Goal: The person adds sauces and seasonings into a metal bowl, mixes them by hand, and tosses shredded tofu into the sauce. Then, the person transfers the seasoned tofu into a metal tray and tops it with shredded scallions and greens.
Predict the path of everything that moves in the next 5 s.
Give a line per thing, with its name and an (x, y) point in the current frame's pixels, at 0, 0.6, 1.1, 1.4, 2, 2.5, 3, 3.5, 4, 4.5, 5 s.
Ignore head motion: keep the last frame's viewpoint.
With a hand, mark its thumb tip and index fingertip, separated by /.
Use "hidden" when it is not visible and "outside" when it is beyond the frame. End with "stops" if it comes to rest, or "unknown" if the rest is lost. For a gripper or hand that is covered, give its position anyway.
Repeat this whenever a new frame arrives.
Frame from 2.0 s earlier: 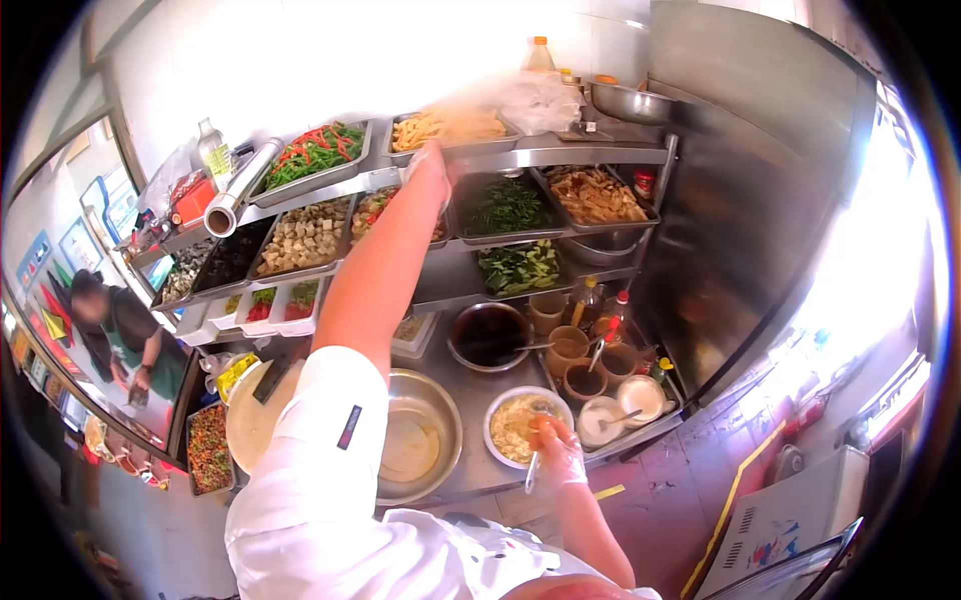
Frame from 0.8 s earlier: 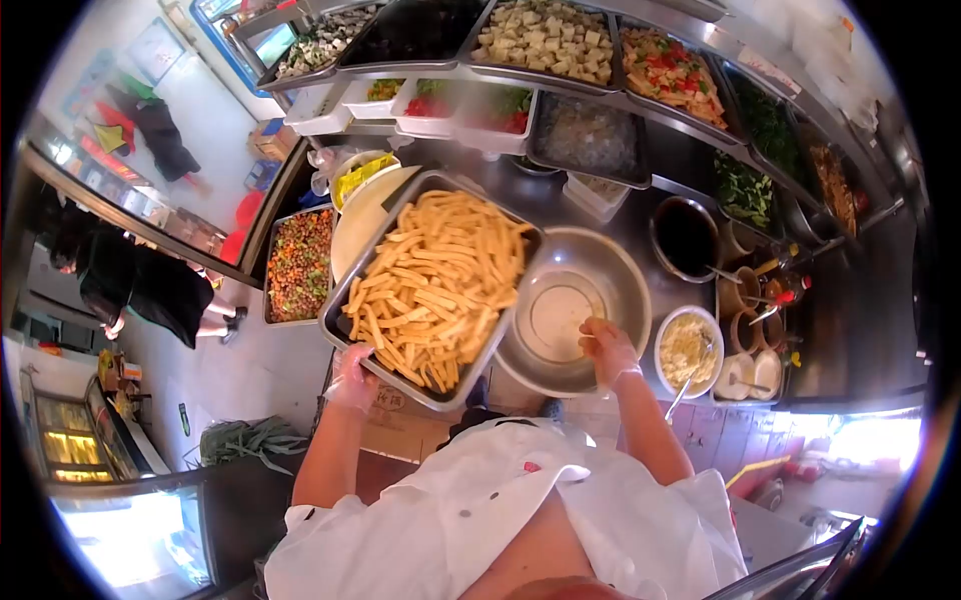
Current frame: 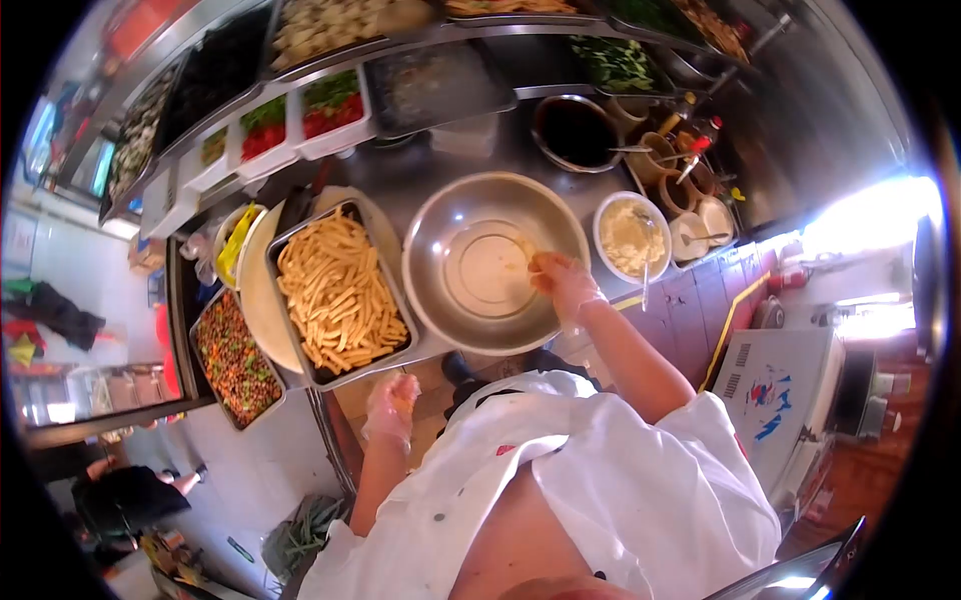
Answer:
large metal mixing bowl: (495, 264) (497, 239) (508, 235) (511, 230) (517, 221) (516, 222) (518, 222) (521, 218) (517, 222) (507, 228) (509, 229)
metal chili oil ladle: (623, 148) (623, 148) (598, 141) (597, 149) (563, 171) (593, 153) (598, 149) (546, 197) (584, 149) (597, 181) (597, 181)
left hand: (393, 377)/(393, 374) (486, 274)/(481, 277) (513, 262)/(503, 264) (515, 261)/(506, 262) (519, 249)/(508, 250) (518, 253)/(508, 253) (521, 253)/(509, 256) (519, 246)/(508, 254) (513, 258)/(499, 258) (489, 272)/(480, 273) (492, 252)/(483, 248)
right hand: (544, 259)/(538, 260) (621, 141)/(613, 150) (602, 129)/(598, 135) (628, 129)/(623, 134) (627, 185)/(622, 177) (639, 153)/(633, 155) (634, 134)/(632, 136) (612, 217)/(609, 207) (620, 150)/(619, 144) (639, 173)/(630, 181) (708, 195)/(704, 202)

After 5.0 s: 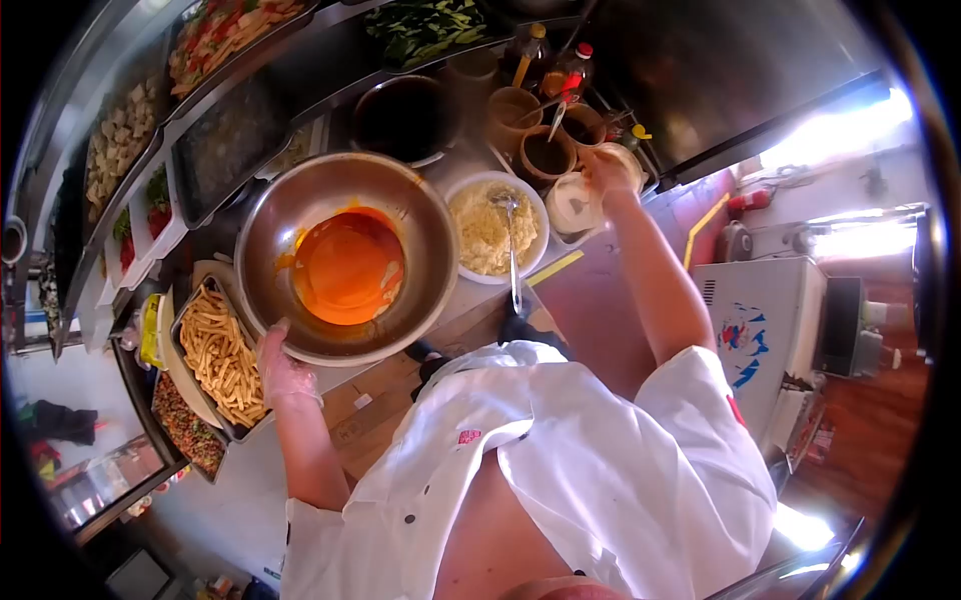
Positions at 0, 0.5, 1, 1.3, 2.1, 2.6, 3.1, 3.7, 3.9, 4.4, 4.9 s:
large metal mixing bowl: (347, 258) (464, 195) (509, 153) (494, 149) (484, 153) (488, 149) (479, 152) (496, 146) (501, 144) (493, 147) (488, 151)
small metal sauce ladle: (557, 120) (554, 102) (562, 147) (575, 147) (564, 152) (577, 146) (523, 132) (602, 133) (598, 126) (580, 137) (537, 180)
left hand: (280, 325)/(280, 318) (376, 233)/(371, 222) (442, 142)/(423, 134) (433, 135)/(416, 122) (417, 141)/(417, 148) (427, 136)/(414, 124) (424, 136)/(423, 142) (434, 131)/(411, 115) (438, 128)/(415, 112) (430, 130)/(413, 111) (428, 134)/(406, 116)
right hand: (581, 151)/(582, 158) (543, 117)/(549, 119) (572, 132)/(570, 141) (601, 125)/(596, 132) (604, 159)/(598, 158) (603, 135)/(593, 150) (564, 168)/(558, 155) (618, 137)/(616, 133) (609, 135)/(605, 138) (609, 129)/(603, 134) (586, 181)/(575, 183)

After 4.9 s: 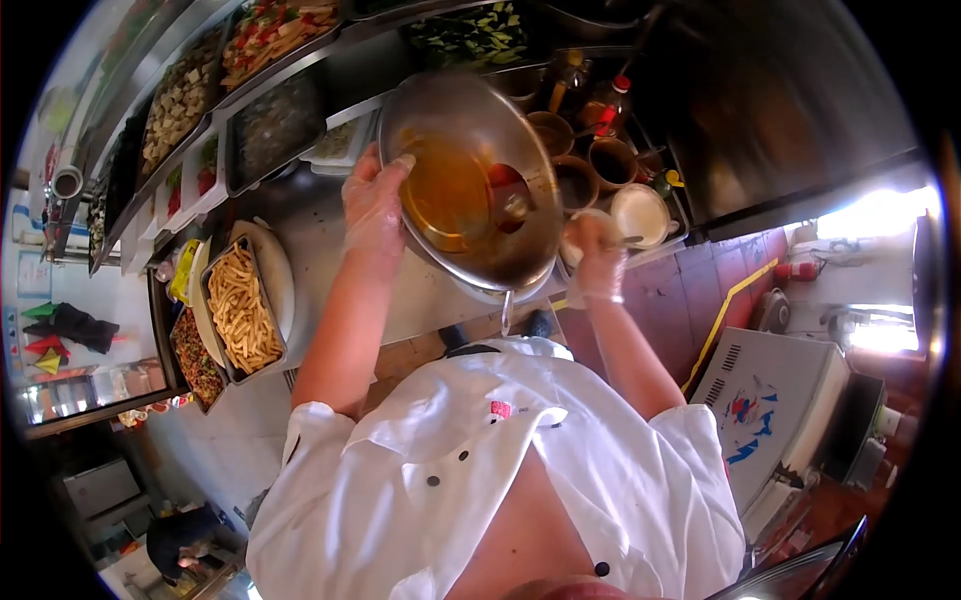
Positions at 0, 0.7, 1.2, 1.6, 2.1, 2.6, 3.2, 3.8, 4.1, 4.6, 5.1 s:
metal seasoning spoon: (631, 240) (631, 240) (629, 247) (624, 246) (631, 245) (627, 235) (542, 186) (623, 224) (559, 209) (672, 222) (664, 234)
right hand: (585, 222)/(577, 222) (637, 226)/(659, 222) (625, 244)/(622, 243) (631, 243)/(627, 244) (653, 250)/(650, 247) (652, 238)/(644, 239) (576, 192)/(571, 189) (665, 239)/(656, 237) (579, 222)/(575, 211) (686, 233)/(687, 230) (686, 243)/(681, 246)

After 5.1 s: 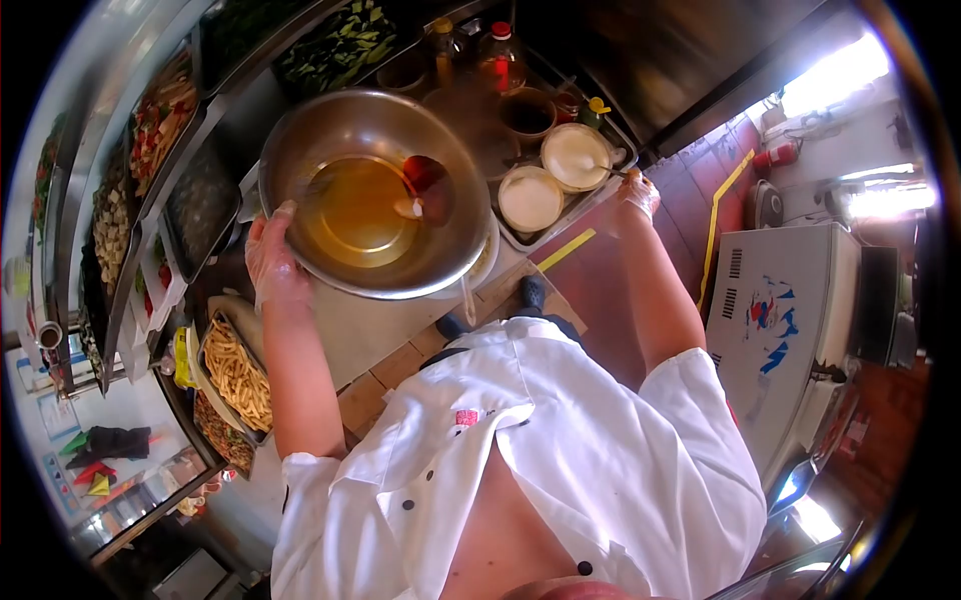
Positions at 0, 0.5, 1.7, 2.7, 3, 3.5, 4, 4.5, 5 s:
large metal mixing bowl: (374, 193) (368, 196) (317, 302) stops
metal seasoning spoon: (604, 168) (481, 160) (551, 189) (551, 189) hidden hidden hidden hidden hidden
dark sauce bottle with red cap and handle: (500, 61) (500, 61) (500, 61) (420, 55) (342, 260) (345, 283) (335, 316) (340, 303) (356, 290)
left hand: (286, 205)/(281, 197) (286, 202)/(278, 193) (312, 380)/(317, 376) (400, 460)/(401, 467) (361, 434)/(363, 436) (397, 449)/(399, 451) (400, 447)/(404, 443) (396, 449)/(400, 446) (393, 446)/(396, 444)
right hand: (633, 169)/(628, 174) (525, 159)/(528, 155) (507, 79)/(521, 79) (411, 20)/(425, 25) (304, 224)/(328, 228) (320, 307)/(332, 280) (307, 332)/(324, 311) (318, 320)/(327, 297) (324, 304)/(337, 283)

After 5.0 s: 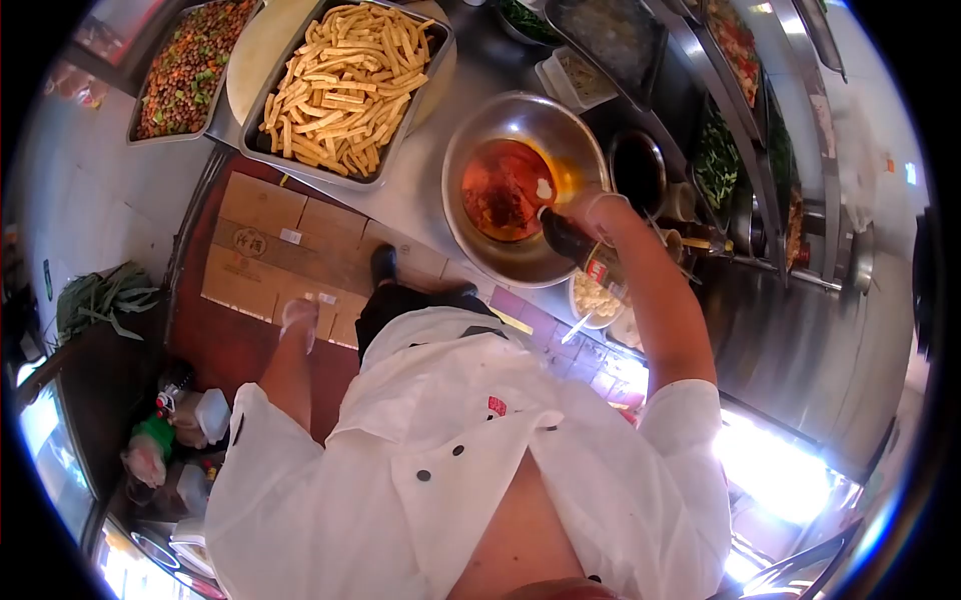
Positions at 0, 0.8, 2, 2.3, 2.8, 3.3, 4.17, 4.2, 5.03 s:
dark sauce bottle with red cap and handle: (593, 255) (601, 254) (616, 253) (616, 248) (615, 256) (580, 257) (614, 272) (625, 272) (739, 291)
left hand: (312, 310)/(311, 309) (316, 296)/(312, 302) (316, 296)/(317, 305) (317, 297)/(315, 305) (319, 296)/(315, 301) (324, 293)/(321, 297) (326, 290)/(323, 297) (330, 287)/(328, 295) (371, 331)/(353, 325)
right hand: (556, 215)/(573, 220) (587, 230)/(580, 223) (591, 214)/(604, 212) (589, 206)/(607, 221) (599, 230)/(598, 218) (542, 217)/(562, 216) (653, 258)/(639, 262) (669, 262)/(653, 265) (764, 307)/(747, 295)

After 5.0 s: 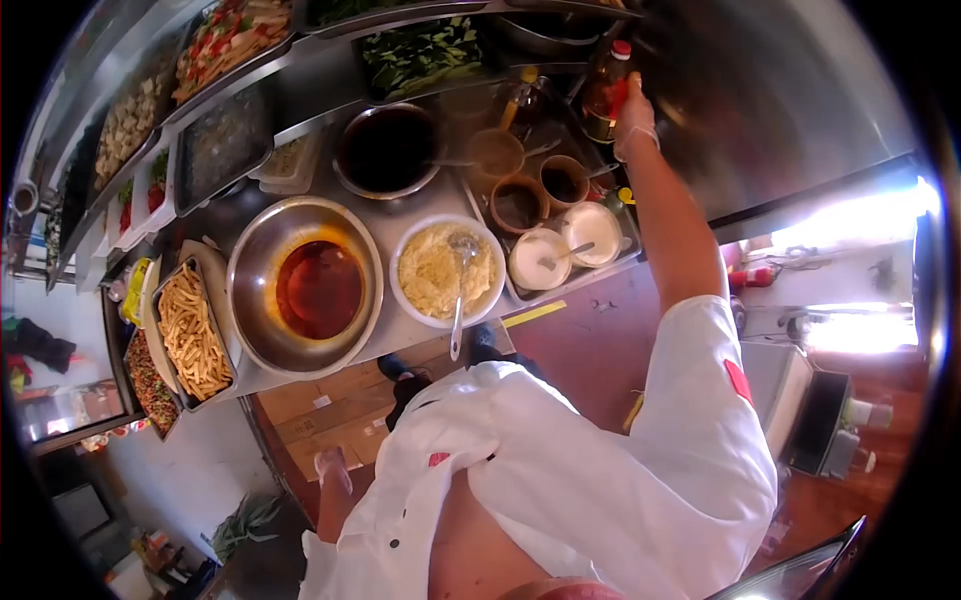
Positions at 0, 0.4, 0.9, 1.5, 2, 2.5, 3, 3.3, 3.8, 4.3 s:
dark sauce bottle with red cap and handle: (607, 93) (581, 131) stops
oil bottle with yellow cap: (521, 100) (521, 100) (521, 100) (529, 95) (506, 70) (337, 287) (291, 257) (262, 254) (290, 247) (306, 282)
left hand: (341, 449)/(334, 451) (327, 422)/(322, 424) (510, 226)/(498, 226) (374, 511)/(369, 507) (367, 512)/(369, 510) (301, 449)/(306, 452) (332, 477)/(335, 480) (309, 459)/(312, 463) (317, 471)/(316, 475) (315, 459)/(314, 461)
right hand: (637, 71)/(610, 86) (586, 128)/(587, 139) (553, 147)/(556, 144) (509, 95)/(513, 102) (523, 51)/(510, 70) (299, 304)/(321, 292) (292, 321)/(300, 309) (265, 315)/(268, 302) (281, 304)/(289, 289) (271, 295)/(294, 284)

